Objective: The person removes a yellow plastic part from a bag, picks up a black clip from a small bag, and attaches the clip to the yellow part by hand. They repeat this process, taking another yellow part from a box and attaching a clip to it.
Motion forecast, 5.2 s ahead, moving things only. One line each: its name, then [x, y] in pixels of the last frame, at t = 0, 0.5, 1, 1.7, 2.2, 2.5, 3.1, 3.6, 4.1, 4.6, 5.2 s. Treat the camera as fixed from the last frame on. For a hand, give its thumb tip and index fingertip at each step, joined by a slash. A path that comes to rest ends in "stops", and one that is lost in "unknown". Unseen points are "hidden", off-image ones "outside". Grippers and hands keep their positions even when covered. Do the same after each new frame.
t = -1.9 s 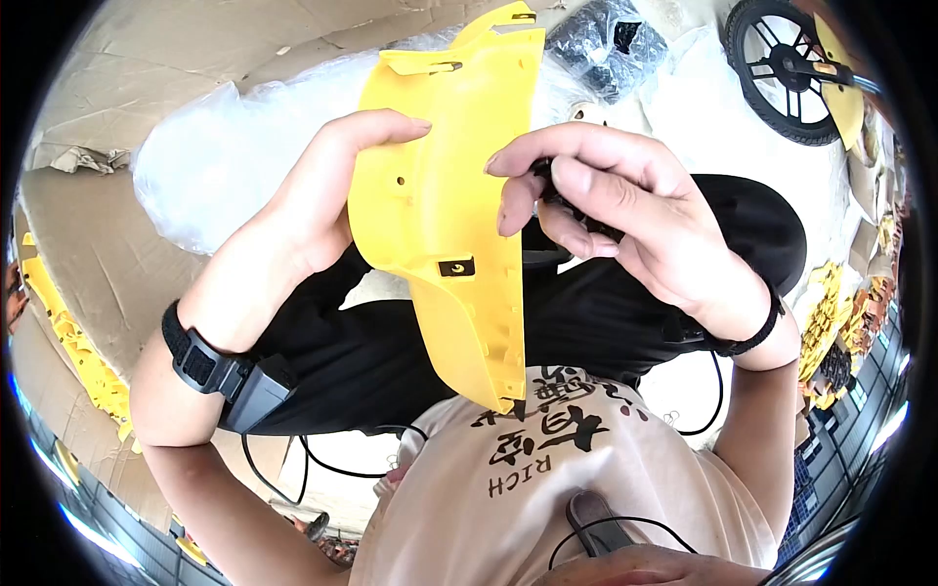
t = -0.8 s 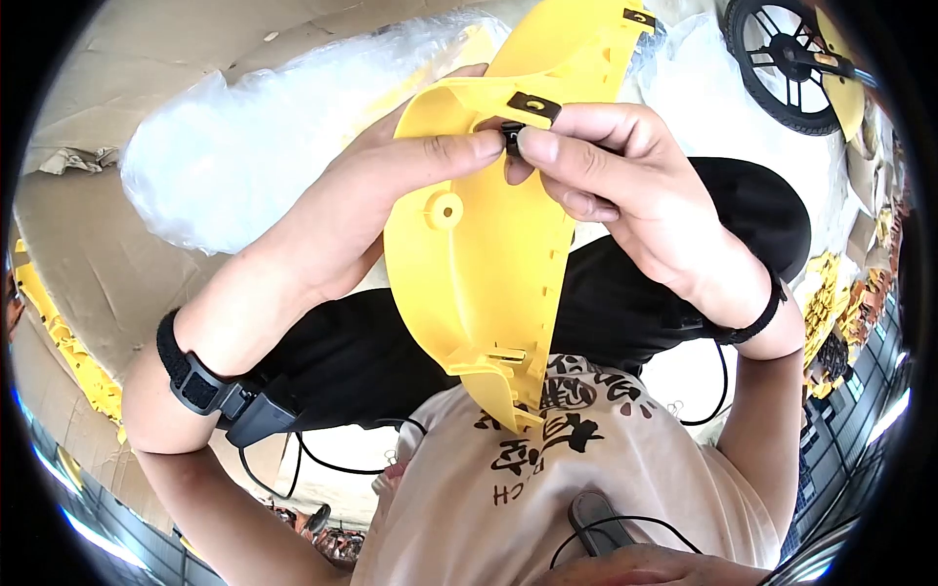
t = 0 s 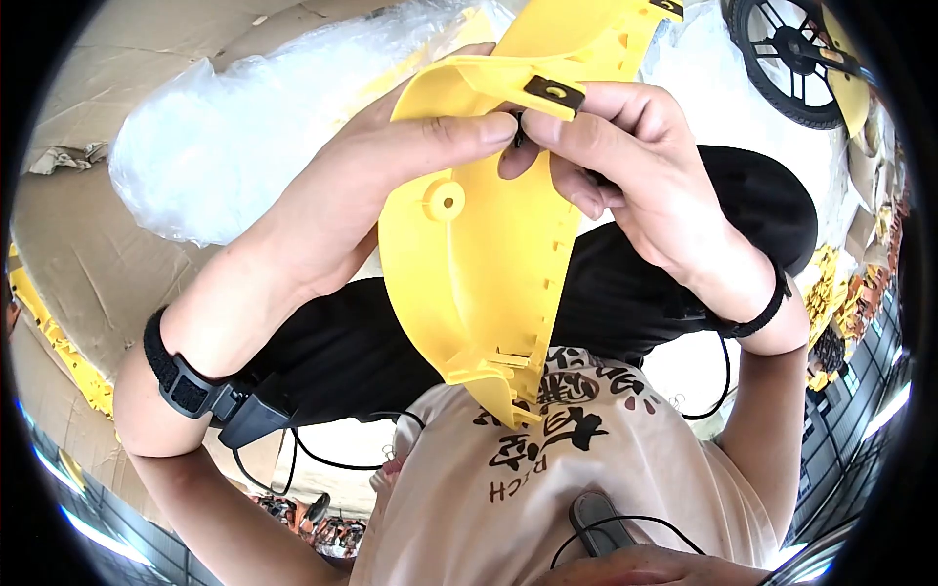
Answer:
left hand: [511, 124]/[521, 112] [488, 166]/[490, 61] [456, 114]/[494, 96] [455, 108]/[479, 101] [437, 93]/[465, 102] [426, 91]/[454, 103] [362, 59]/[397, 76] [321, 76]/[350, 86] [327, 77]/[351, 85] [332, 75]/[359, 86] [329, 69]/[346, 77]
right hand: [551, 124]/[511, 124] [526, 154]/[503, 144] [593, 74]/[536, 101] [567, 124]/[494, 93] [553, 120]/[487, 128] [569, 122]/[481, 103] [555, 186]/[502, 160] [551, 228]/[519, 222] [552, 242]/[538, 214] [543, 258]/[537, 230] [550, 257]/[538, 232]

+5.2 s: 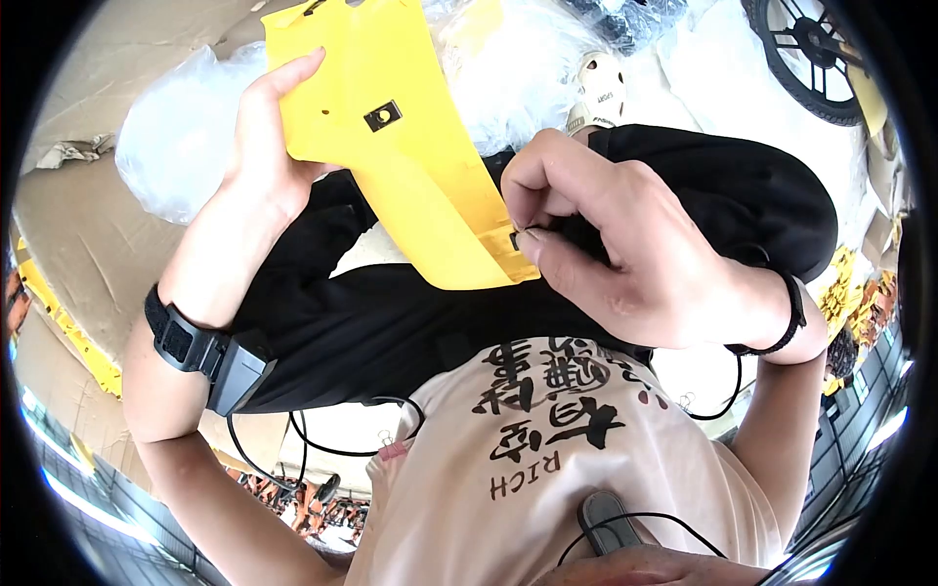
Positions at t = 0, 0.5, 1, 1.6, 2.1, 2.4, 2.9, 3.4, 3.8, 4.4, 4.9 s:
left hand: [322, 49]/[343, 57] [318, 42]/[344, 51] [319, 37]/[355, 49] [372, 102]/[412, 81] unknown
right hand: [551, 242]/[537, 213] [532, 244]/[524, 218] [553, 270]/[506, 261] [824, 67]/[762, 18] unknown

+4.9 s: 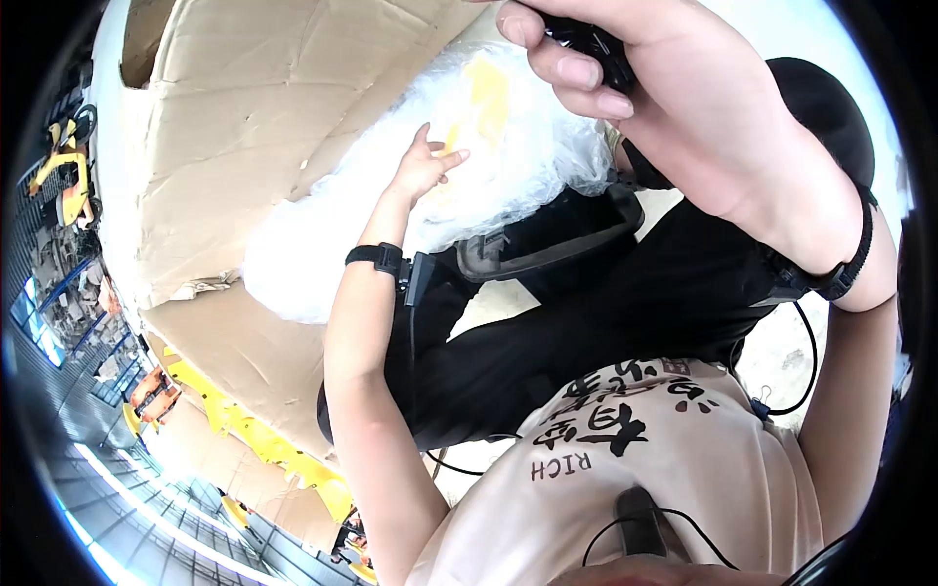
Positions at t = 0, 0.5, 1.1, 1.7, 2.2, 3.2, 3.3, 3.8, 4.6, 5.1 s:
left hand: [467, 143]/[435, 125] [382, 81]/[393, 85] [363, 79]/[376, 75] [418, 195]/[410, 187] [221, 234]/[239, 242] [82, 393]/[90, 327] [96, 341]/[116, 289] [91, 441]/[128, 417] unknown
right hand: outside outside/[480, 28] [499, 79]/[511, 117] [501, 0]/[531, 53] [504, 70]/[531, 108] [525, 147]/[521, 138] [524, 153]/[522, 146] [474, 149]/[451, 95] [395, 140]/[380, 104] outside

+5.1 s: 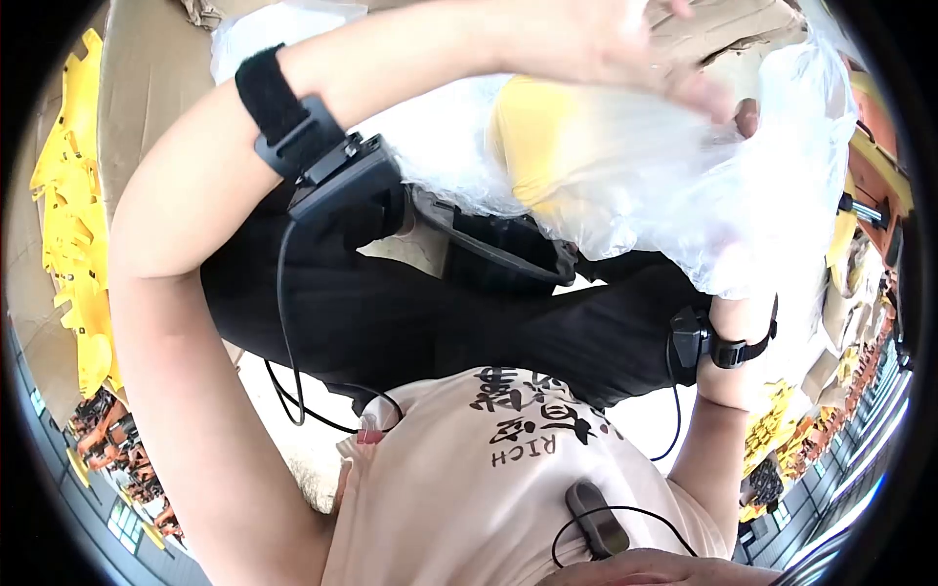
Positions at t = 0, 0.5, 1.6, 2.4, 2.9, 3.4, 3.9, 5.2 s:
left hand: [676, 130]/[686, 49] [613, 115]/[611, 123] unknown
right hand: [778, 141]/[740, 89] [728, 108]/[704, 79] [591, 169]/[586, 165] [565, 214]/[547, 195] [535, 230]/[517, 190] [528, 218]/[531, 212] [555, 191]/[561, 195] [588, 150]/[573, 143]

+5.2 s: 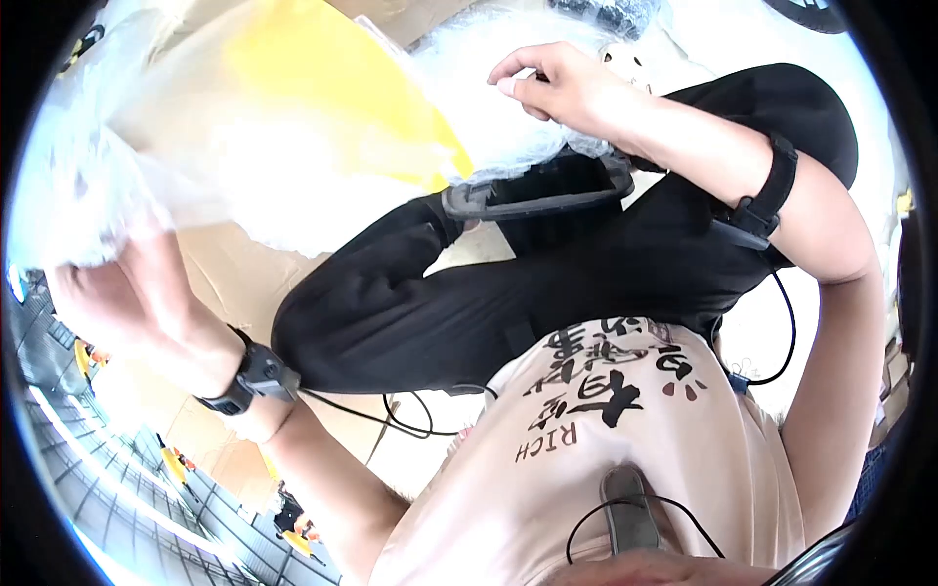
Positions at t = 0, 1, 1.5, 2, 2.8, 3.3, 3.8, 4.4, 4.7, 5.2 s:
left hand: [54, 223]/[61, 143] [250, 45]/[294, 20] outside [345, 51]/outside [364, 69]/[432, 49] [357, 120]/[425, 69] [376, 187]/[420, 84] [354, 122]/[388, 72] [343, 116]/[343, 59] [187, 80]/[219, 36]
right hand: [504, 78]/[495, 79] outside unknown

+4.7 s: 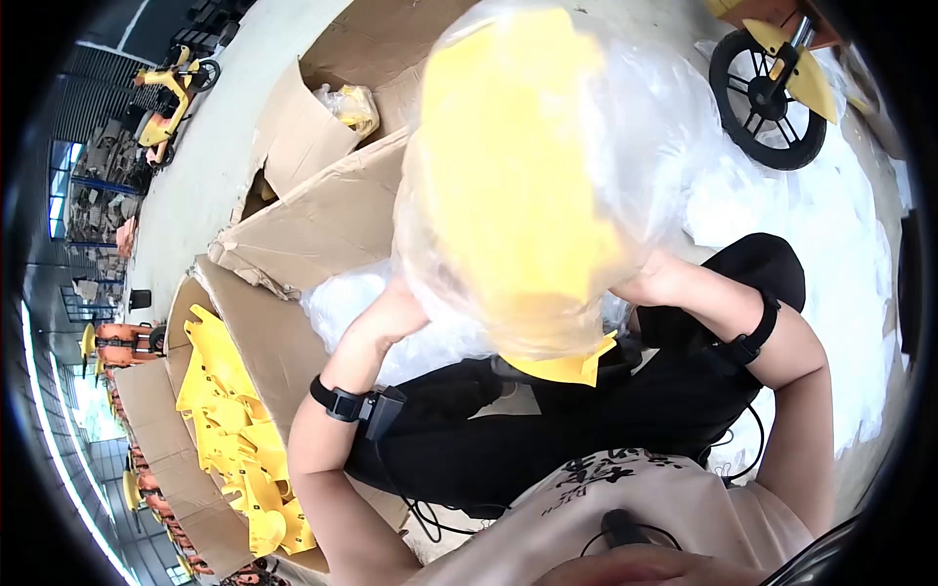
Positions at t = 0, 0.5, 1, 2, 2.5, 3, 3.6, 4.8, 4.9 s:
left hand: [463, 283]/[464, 246] [396, 225]/[409, 204] [301, 265]/[288, 217] [285, 313]/[288, 267] [379, 329]/[351, 318] [389, 296]/[394, 277] [369, 314]/[355, 289] [460, 312]/[423, 248] [480, 320]/[418, 244]
right hand: [581, 260]/[581, 264] [604, 285]/[599, 281] [595, 280]/[607, 278] [597, 249]/[607, 249] [596, 241]/[608, 240] [588, 236]/[599, 234] [587, 237]/[600, 233] [586, 195]/[561, 238] [579, 202]/[548, 240]

